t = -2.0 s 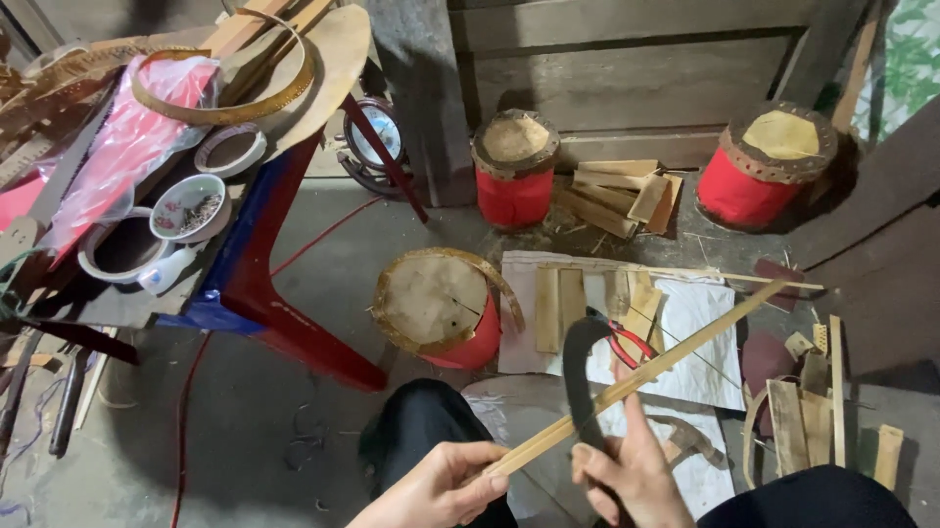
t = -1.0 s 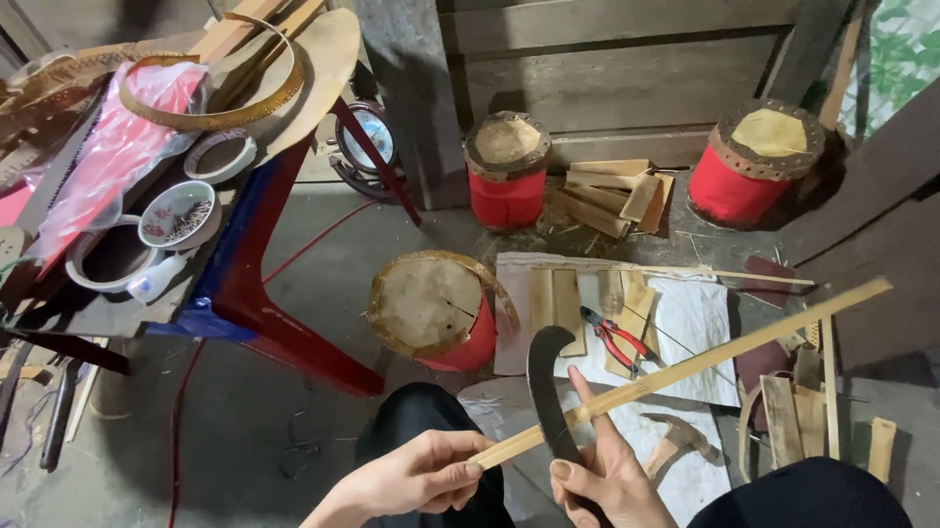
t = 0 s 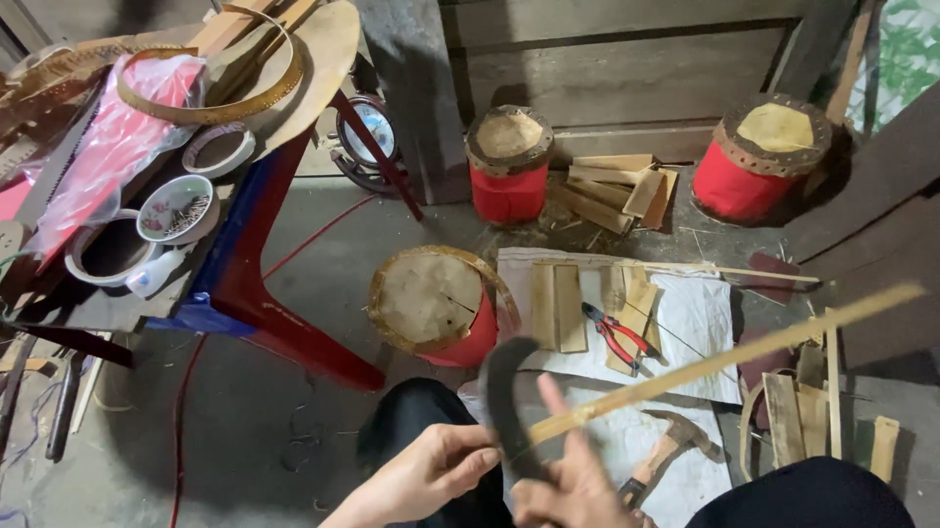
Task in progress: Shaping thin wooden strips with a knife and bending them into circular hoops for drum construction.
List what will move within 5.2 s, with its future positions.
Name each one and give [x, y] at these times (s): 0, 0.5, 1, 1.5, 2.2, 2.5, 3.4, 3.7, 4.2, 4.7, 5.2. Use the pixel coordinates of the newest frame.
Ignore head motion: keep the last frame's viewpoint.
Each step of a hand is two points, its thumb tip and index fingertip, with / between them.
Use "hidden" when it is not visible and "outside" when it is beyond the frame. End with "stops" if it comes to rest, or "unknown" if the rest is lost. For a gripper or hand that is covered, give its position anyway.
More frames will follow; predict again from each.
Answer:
long thin bamboo strip: [676, 378] [594, 395] [601, 396] [570, 405] [524, 421] [523, 419] [465, 444] [477, 435] [426, 411] [441, 374] [493, 388]
curved hooked knife: [517, 447] [579, 411] [567, 412] [549, 427] [580, 412] [518, 439] [614, 405] [527, 438] [706, 433] [596, 402] [555, 417]
left hand: [490, 461]/[506, 474] [467, 450]/[491, 461] [469, 449]/[477, 463] [497, 438]/[501, 460] [456, 452]/[474, 469] [479, 436]/[485, 451] [434, 454]/[449, 474] [461, 440]/[475, 459] [405, 428]/[426, 428] [467, 376]/[474, 352] [488, 413]/[509, 390]
right hand: [530, 492]/[557, 383] [568, 454]/[589, 365] [563, 445]/[584, 360] [546, 458]/[566, 369] [569, 449]/[593, 365] [518, 476]/[548, 376] [612, 430]/[623, 355] [534, 470]/[552, 371] [698, 401]/[696, 360] [606, 427]/[573, 368] [557, 441]/[546, 379]

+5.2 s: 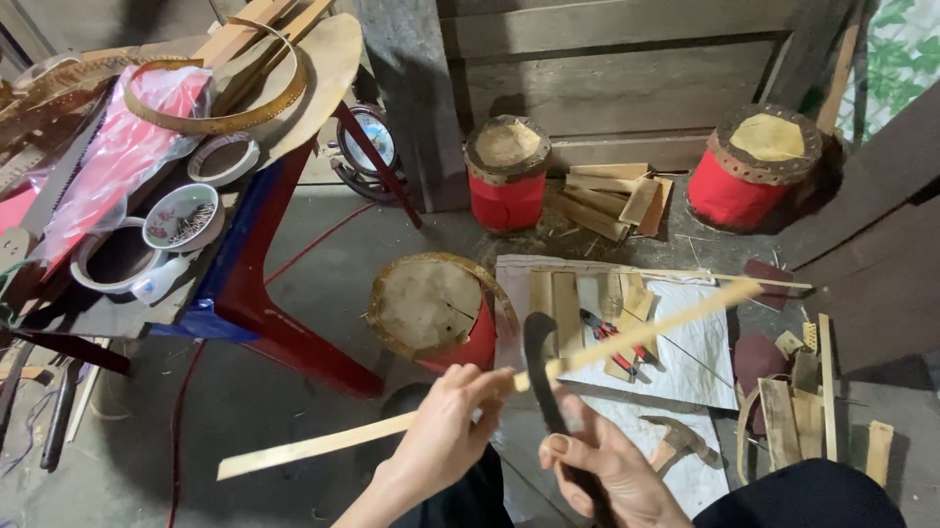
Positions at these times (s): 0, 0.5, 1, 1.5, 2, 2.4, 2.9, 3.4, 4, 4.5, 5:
long thin bamboo strip: [492, 389] [556, 392] [537, 400] [499, 418] [440, 437] [442, 444] [406, 439] [396, 377] [348, 353] [559, 387] [592, 389]
curved hooked knife: [554, 418] [532, 429] [537, 428] [551, 420] [603, 403] [578, 412] [617, 398] [625, 404] [682, 413] [573, 425] [564, 433]
left hand: [488, 413]/[508, 391] [480, 425]/[491, 431] [467, 430]/[478, 441] [497, 424]/[515, 422] [465, 440]/[472, 448] [459, 445]/[473, 456] [417, 448]/[440, 457] [398, 393]/[413, 390] [349, 358]/[351, 335] [497, 402]/[508, 384] [533, 417]/[540, 398]
right hand: [556, 442]/[545, 380] [532, 458]/[555, 368] [536, 454]/[571, 360] [547, 448]/[581, 356] [591, 432]/[623, 348] [572, 438]/[592, 355] [618, 418]/[631, 345] [625, 409]/[624, 368] [699, 419]/[652, 376] [591, 460]/[571, 391] [583, 467]/[562, 402]

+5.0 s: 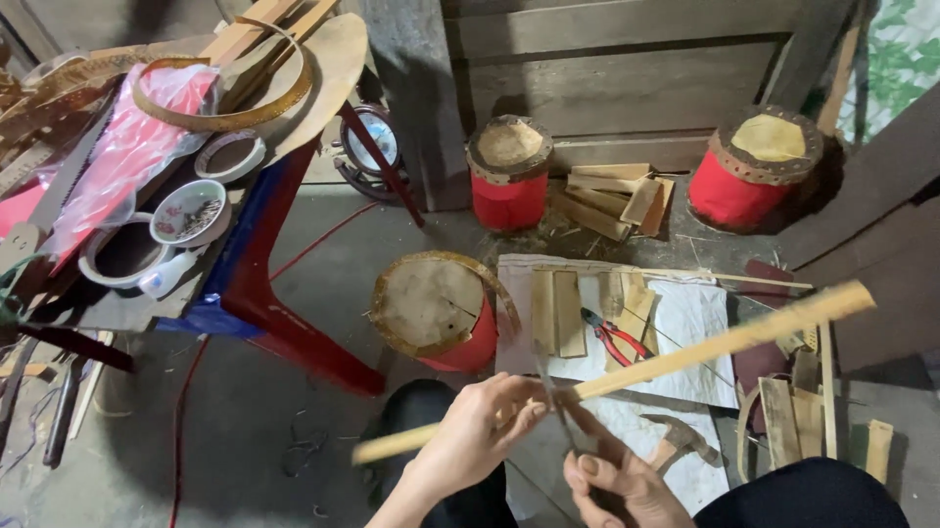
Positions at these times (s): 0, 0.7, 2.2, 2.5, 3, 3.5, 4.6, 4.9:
long thin bamboo strip: [595, 387] [543, 430] [575, 412] [570, 394] [573, 389] [553, 408] [511, 430] [521, 417]
curved hooked knife: [567, 433] [527, 448] [600, 421] [534, 445] [532, 443] [530, 443] [600, 414] [521, 445]
left hand: [537, 416]/[543, 396] [516, 446]/[521, 455] [501, 432]/[498, 455] [509, 418]/[521, 421] [498, 415]/[506, 429] [479, 421]/[497, 428] [481, 425]/[500, 448] [513, 406]/[524, 425]
right hand: [586, 466]/[565, 402] [530, 489]/[540, 395] [607, 449]/[593, 382] [533, 485]/[561, 391] [530, 483]/[555, 397] [532, 473]/[561, 387] [599, 442]/[604, 376] [522, 486]/[562, 384]

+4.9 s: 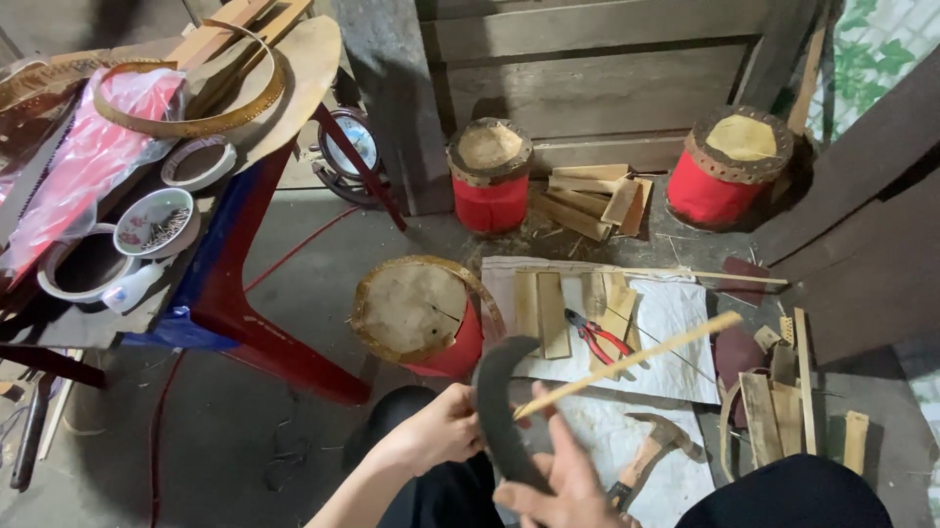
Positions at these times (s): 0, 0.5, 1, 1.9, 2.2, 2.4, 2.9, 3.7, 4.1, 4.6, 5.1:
long thin bamboo strip: [507, 419] [419, 454] [431, 432] [525, 417] [517, 425] [494, 433] [493, 434] [491, 441] [443, 457] [365, 436] [453, 430]
curved hooked knife: [507, 447] [655, 385] [547, 430] [508, 443] [503, 441] [499, 439] [530, 425] [543, 421] [580, 402] [647, 421] [494, 438]
left hand: [499, 408]/[510, 427] [404, 447]/[420, 475] [438, 440]/[456, 436] [460, 443]/[475, 437] [456, 459]/[479, 450] [456, 460]/[478, 453] [439, 463]/[459, 458] [475, 451]/[482, 468] [423, 463]/[437, 485] [409, 426]/[418, 412] [471, 441]/[478, 421]
right hand: [509, 489]/[547, 385] [656, 403]/[655, 350] [563, 462]/[543, 392] [510, 476]/[520, 381] [515, 482]/[514, 390] [508, 484]/[516, 390] [536, 455]/[555, 369] [544, 452]/[550, 370] [582, 427]/[575, 378] [657, 403]/[615, 367] [495, 476]/[514, 378]

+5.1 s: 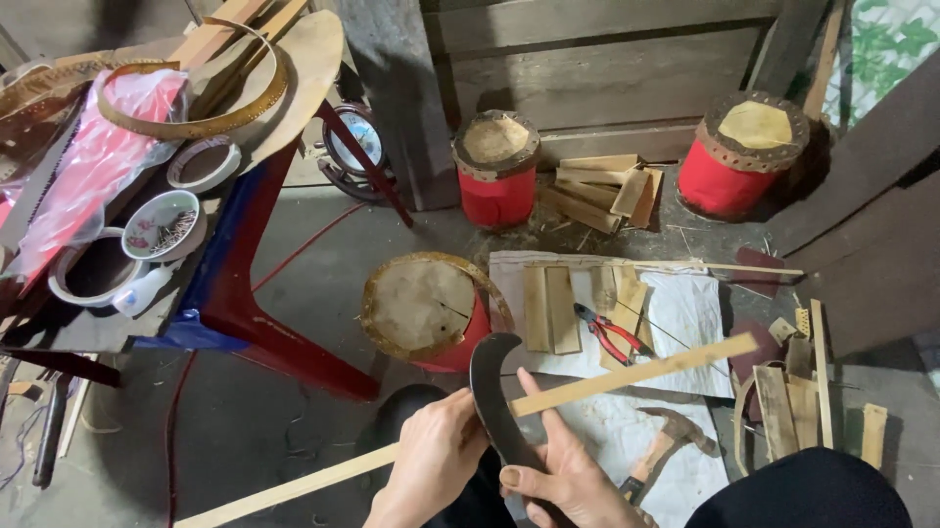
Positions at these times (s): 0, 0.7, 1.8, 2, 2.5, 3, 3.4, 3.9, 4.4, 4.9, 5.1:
long thin bamboo strip: [463, 428] [356, 461] [469, 325] [428, 246] [495, 301] [503, 355] [598, 364] [641, 370] [573, 376] [569, 397] [544, 387]
curved hooked knife: [504, 436] [702, 386] [547, 452] [555, 463] [561, 485] stops
left hand: [480, 439]/[487, 419] [345, 471]/[356, 471] [440, 357]/[455, 326] [428, 289]/[429, 258] [496, 313]/[498, 303] [486, 332]/[484, 303] [488, 348]/[480, 339] [446, 349]/[454, 323] [516, 414]/[523, 392] [600, 470]/[615, 450] [587, 452]/[596, 437]
right hand: [505, 475]/[524, 375] [687, 389]/[672, 388] [553, 464]/[560, 438] [560, 469]/[569, 447] [597, 378]/[552, 373] [589, 472]/[545, 448] [654, 409]/[624, 377] [665, 371]/[640, 359] [597, 359]/[578, 354] [556, 357]/[520, 359] [593, 359]/[578, 333]

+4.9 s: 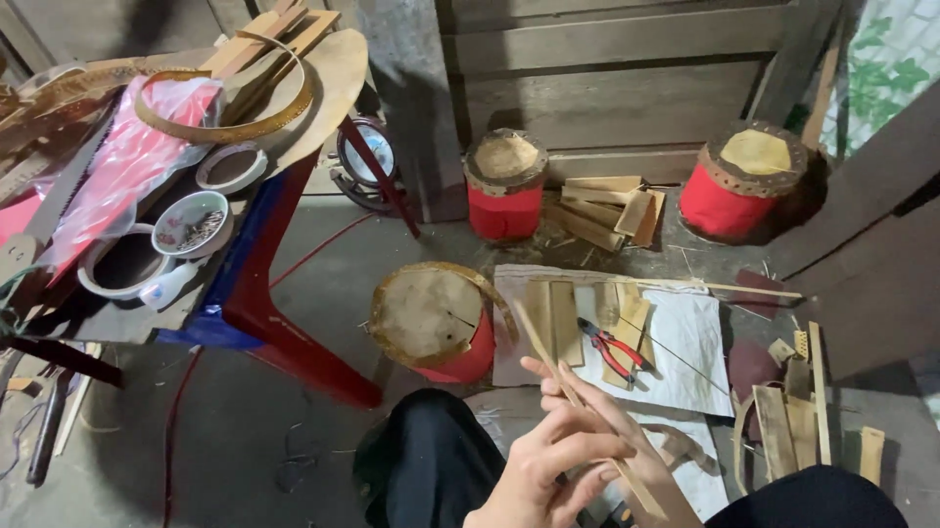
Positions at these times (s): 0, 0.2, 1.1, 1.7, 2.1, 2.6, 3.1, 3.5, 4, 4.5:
long thin bamboo strip: [577, 403] [555, 390] [557, 355] [594, 367] [627, 410] [503, 416] [498, 435] [448, 447] [426, 437] [463, 418]
curved hooked knife: [570, 487] [570, 487] [570, 487] [570, 487] [570, 487] [570, 487] [570, 487] [571, 477] [645, 460] [589, 410]
left hand: [610, 471]/[625, 452] [597, 453]/[606, 439] [513, 388]/[517, 365] [530, 360]/[528, 346] [568, 412]/[550, 414] [510, 428]/[491, 429] [519, 436]/[538, 417] [513, 419]/[511, 432] [486, 409]/[484, 426] [478, 414]/[477, 429]
right hand: [563, 366]/[527, 367] [599, 368]/[584, 343] [704, 480]/[683, 453] [783, 434]/[796, 374] outside/[902, 392] [673, 384]/[668, 374] [634, 375]/[602, 364] [578, 509]/[582, 469] [632, 409]/[584, 387] [609, 430]/[554, 390]

